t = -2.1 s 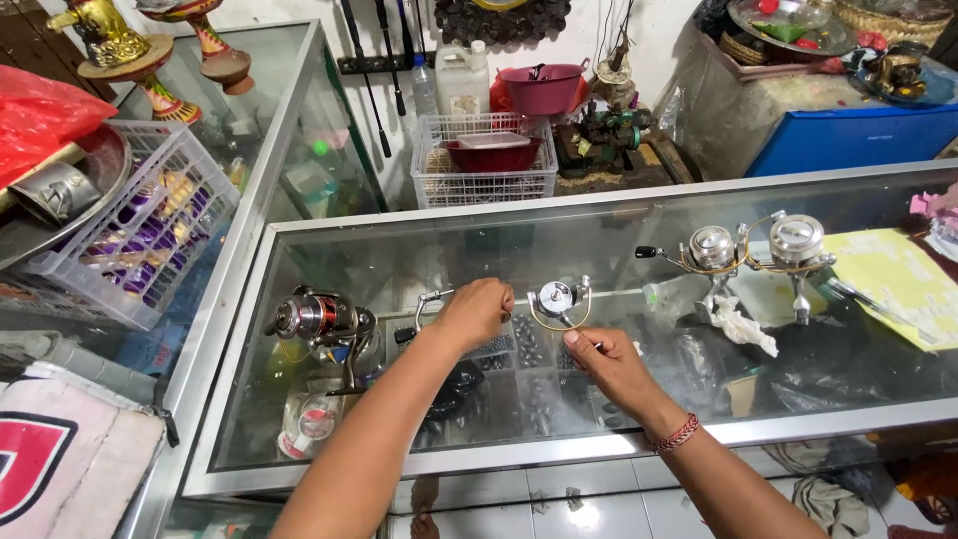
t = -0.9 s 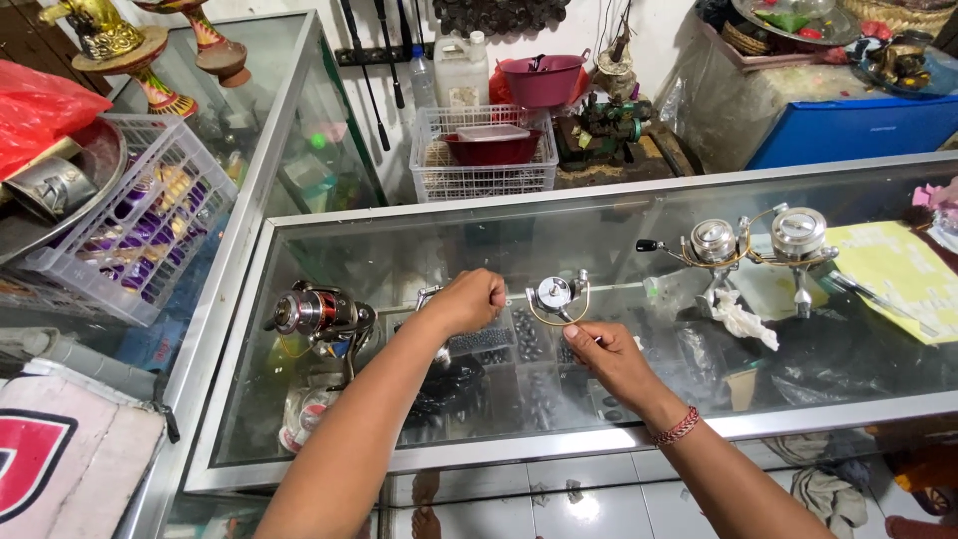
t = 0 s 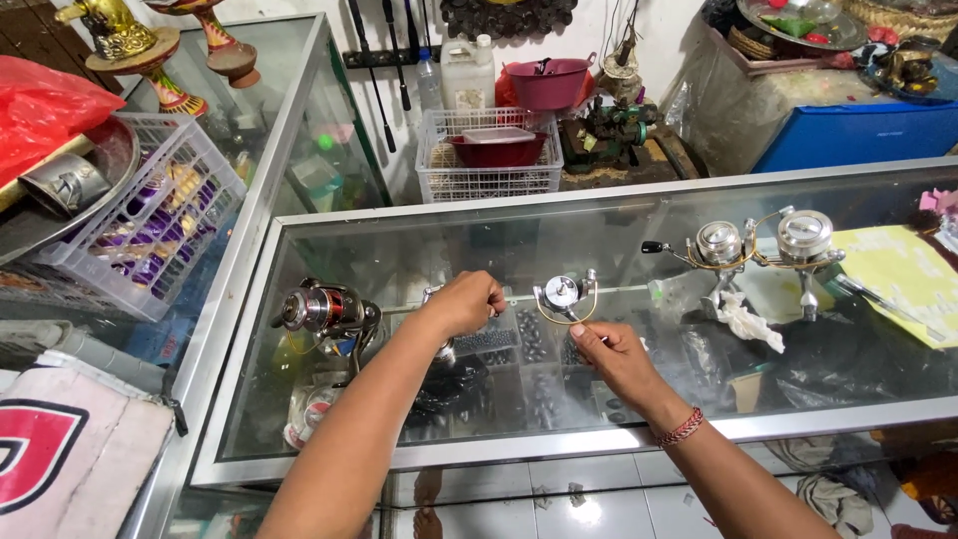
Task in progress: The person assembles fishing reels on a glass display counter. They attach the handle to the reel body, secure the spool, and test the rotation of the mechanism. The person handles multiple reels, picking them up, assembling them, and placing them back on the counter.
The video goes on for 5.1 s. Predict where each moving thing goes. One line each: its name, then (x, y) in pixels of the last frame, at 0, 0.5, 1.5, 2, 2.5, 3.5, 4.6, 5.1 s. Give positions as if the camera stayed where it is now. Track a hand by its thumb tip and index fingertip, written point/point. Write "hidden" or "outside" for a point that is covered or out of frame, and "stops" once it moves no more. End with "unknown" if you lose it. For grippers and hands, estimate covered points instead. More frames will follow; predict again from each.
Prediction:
left hand: (490, 313)/(494, 322) (500, 303)/(505, 306) (516, 289)/(517, 291) (546, 282)/(556, 282) (546, 290)/(553, 294) (551, 297)/(557, 298) (490, 313)/(489, 312) (492, 316)/(488, 316)

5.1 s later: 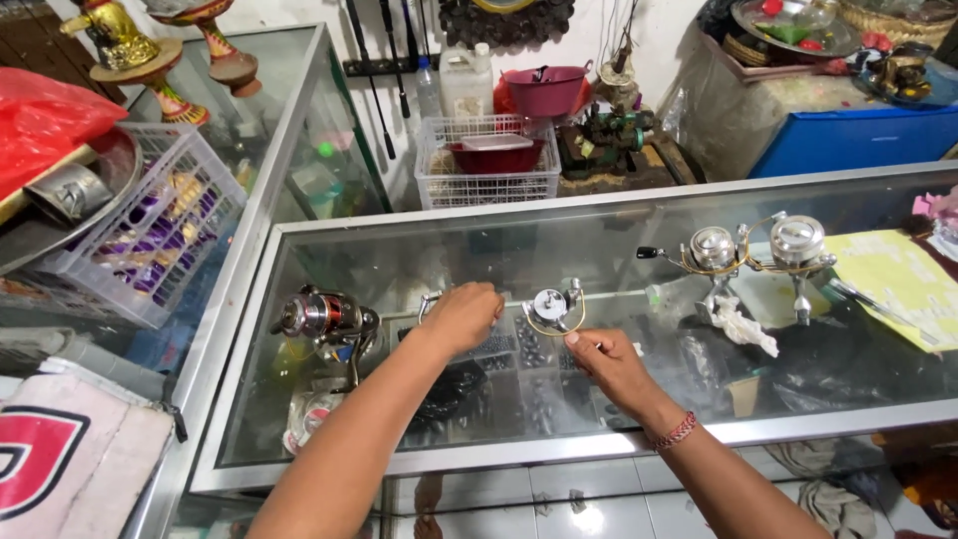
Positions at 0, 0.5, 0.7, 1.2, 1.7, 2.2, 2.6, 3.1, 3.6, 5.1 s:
silver reel body with gold bail: (552, 308) (551, 309) (548, 311) (549, 315) (548, 315) (547, 316) (542, 319) (546, 316) (549, 307) (458, 311)
left hand: (488, 322)/(485, 322) (488, 323)/(495, 324) (497, 301)/(502, 299) (537, 299)/(546, 297) (542, 299)/(550, 296) (539, 306)/(547, 301) (534, 309)/(544, 298) (544, 307)/(552, 295) (510, 298)/(516, 285) (494, 318)/(478, 293)
right hand: (569, 335)/(586, 370) (565, 337)/(588, 373) (564, 338)/(587, 374) (561, 340)/(586, 376) (561, 340)/(586, 376) (560, 339)/(586, 373) (558, 343)/(584, 374) (558, 337)/(585, 372) (563, 332)/(585, 370) (543, 320)/(532, 307)

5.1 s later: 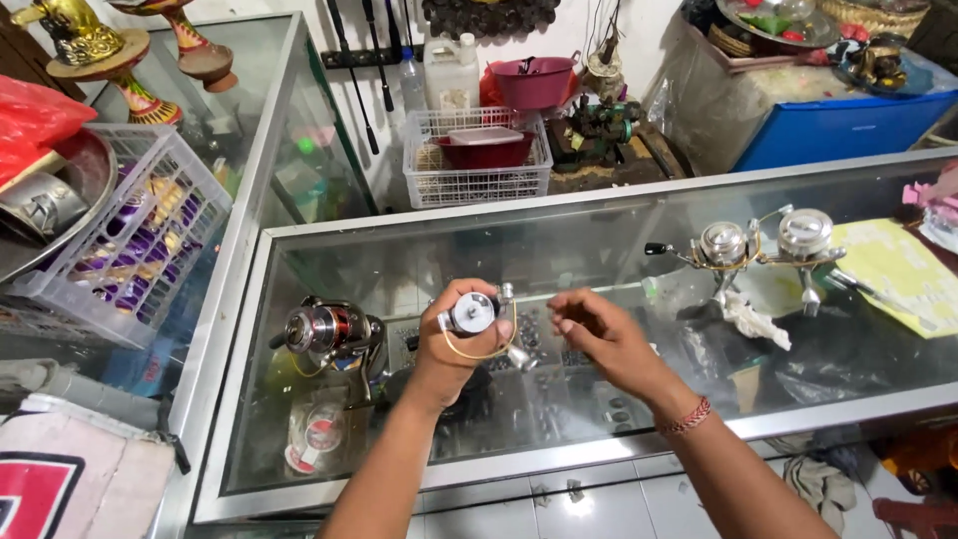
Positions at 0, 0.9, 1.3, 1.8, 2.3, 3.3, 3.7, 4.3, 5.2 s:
silver reel body with gold bail: (476, 317) (506, 366) (506, 369) (517, 358) (514, 362) (509, 367) (491, 413) (448, 416) (536, 358)
silver reel spool: hidden (448, 348) (448, 348) (448, 348) (448, 348) (448, 348) (448, 348) (458, 346) (549, 311)
left hand: (515, 324)/(495, 298) (533, 384)/(521, 354) (531, 385)/(520, 357) (542, 372)/(531, 347) (548, 375)/(529, 349) (537, 375)/(529, 353) (516, 423)/(498, 406) (477, 424)/(461, 403) (554, 377)/(550, 378)
right hand: (563, 323)/(549, 310) (547, 350)/(536, 339) (556, 317)/(552, 314) (544, 359)/(539, 356) (535, 364)/(534, 360) (521, 377)/(521, 368) (515, 343)/(510, 331) (454, 366)/(437, 335) (555, 284)/(523, 287)

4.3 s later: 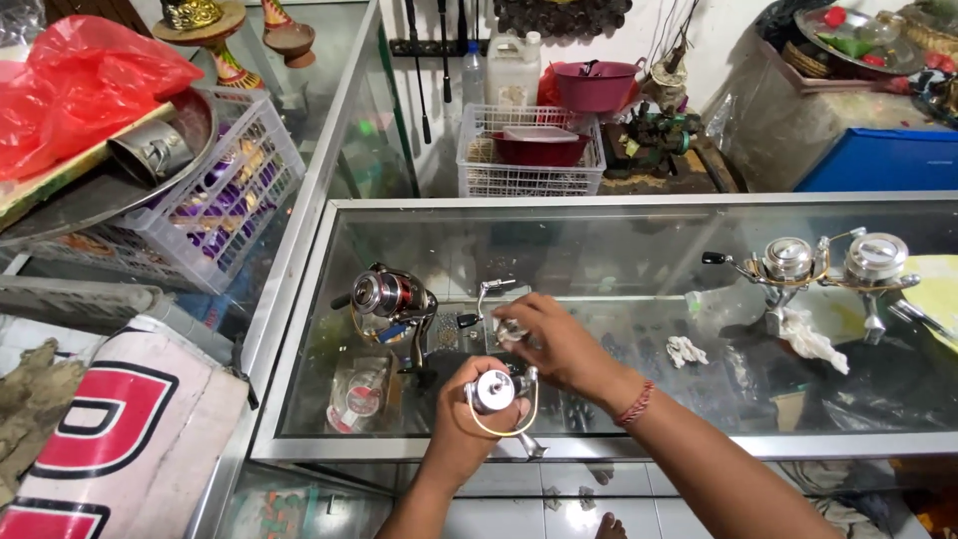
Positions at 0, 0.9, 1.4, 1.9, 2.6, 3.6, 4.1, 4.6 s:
silver reel body with gold bail: (497, 394) (598, 345) (600, 338) (595, 362) (576, 371) (604, 368) (592, 357) (607, 344)
silver reel spool: (510, 329) (612, 303) (611, 311) (609, 343) (583, 358) (605, 355) (594, 345) (607, 330)
small crumpled white tissue: (686, 352) hidden hidden hidden hidden (695, 345) (697, 342) (700, 338)
left hand: (524, 405)/(510, 383) (617, 363)/(607, 367) (624, 355)/(602, 355) (620, 391)/(621, 354) (607, 396)/(598, 359) (628, 380)/(617, 342) (618, 372)/(612, 334) (636, 359)/(620, 328)
right hand: (505, 347)/(491, 316) (623, 277)/(587, 278) (624, 288)/(587, 284) (631, 366)/(589, 327) (592, 385)/(616, 359) (689, 353)/(684, 332) (619, 341)/(607, 326) (639, 426)/(635, 412)

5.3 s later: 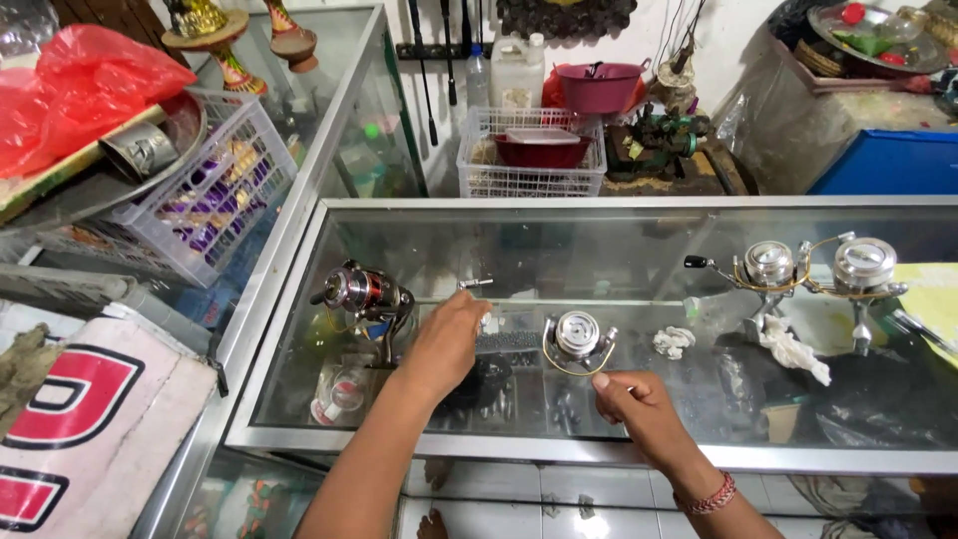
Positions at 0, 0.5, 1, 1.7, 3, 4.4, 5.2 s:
silver reel body with gold bail: (576, 346) (568, 356) (553, 335) (554, 331) (565, 331) (573, 322) (573, 324)
silver reel spool: (576, 332) (568, 343) (552, 321) (543, 317) (557, 317) (563, 308) (565, 309)
small silver drag knob: (488, 320) (493, 323) (501, 313) (531, 310) (549, 309) stops
left hand: (459, 333)/(490, 306) (457, 335)/(487, 324) (505, 320)/(508, 302) (543, 331)/(545, 303) (572, 333)/(567, 304) (569, 324)/(566, 294) (573, 320)/(569, 291)
right hand: (596, 378)/(628, 415) (585, 389)/(620, 422) (578, 361)/(608, 394) (562, 354)/(593, 387) (582, 352)/(614, 392) stops

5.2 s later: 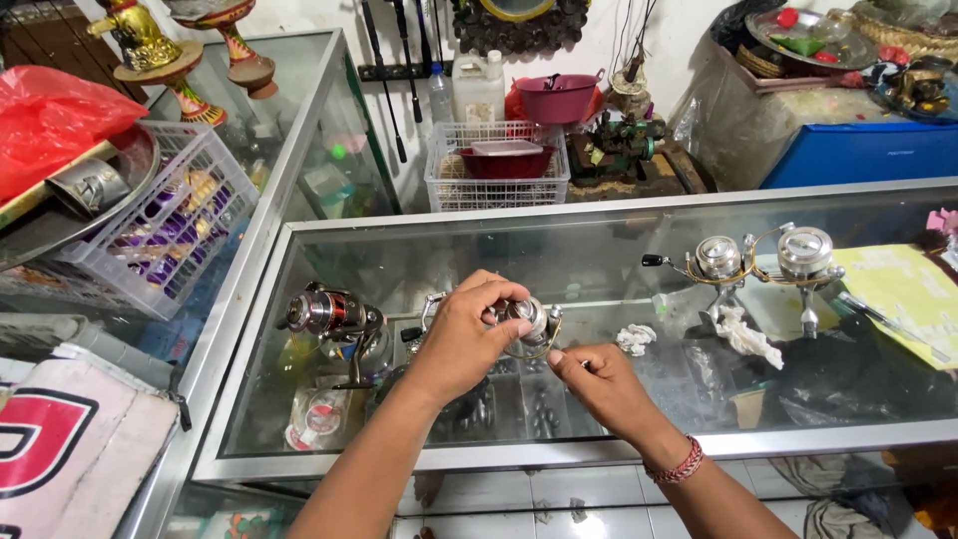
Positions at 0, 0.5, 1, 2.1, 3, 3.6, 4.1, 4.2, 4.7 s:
silver reel body with gold bail: (536, 329) (536, 333) (537, 333) (535, 337) (537, 347) (464, 323) (457, 359) (463, 363) (490, 371)
silver reel spool: (527, 316) (524, 319) (527, 320) (527, 322) (537, 333) (464, 307) (456, 344) (464, 350) (492, 359)
small silver drag knob: (510, 310) (512, 316) (519, 315) (522, 318) (537, 327) (465, 302) (457, 339) (465, 345) (495, 355)
left hand: (532, 326)/(527, 298) (532, 332)/(529, 304) (532, 332)/(536, 309) (530, 331)/(532, 309) (472, 362)/(488, 338) (497, 338)/(467, 287) (482, 378)/(458, 330) (485, 390)/(461, 336) (514, 387)/(496, 356)
right hand: (550, 352)/(581, 390) (549, 357)/(579, 397) (552, 356)/(596, 387) (547, 364)/(580, 394) (566, 371)/(597, 407) (504, 381)/(509, 392) (495, 358)/(495, 363) (510, 343)/(488, 336) (527, 343)/(512, 325)

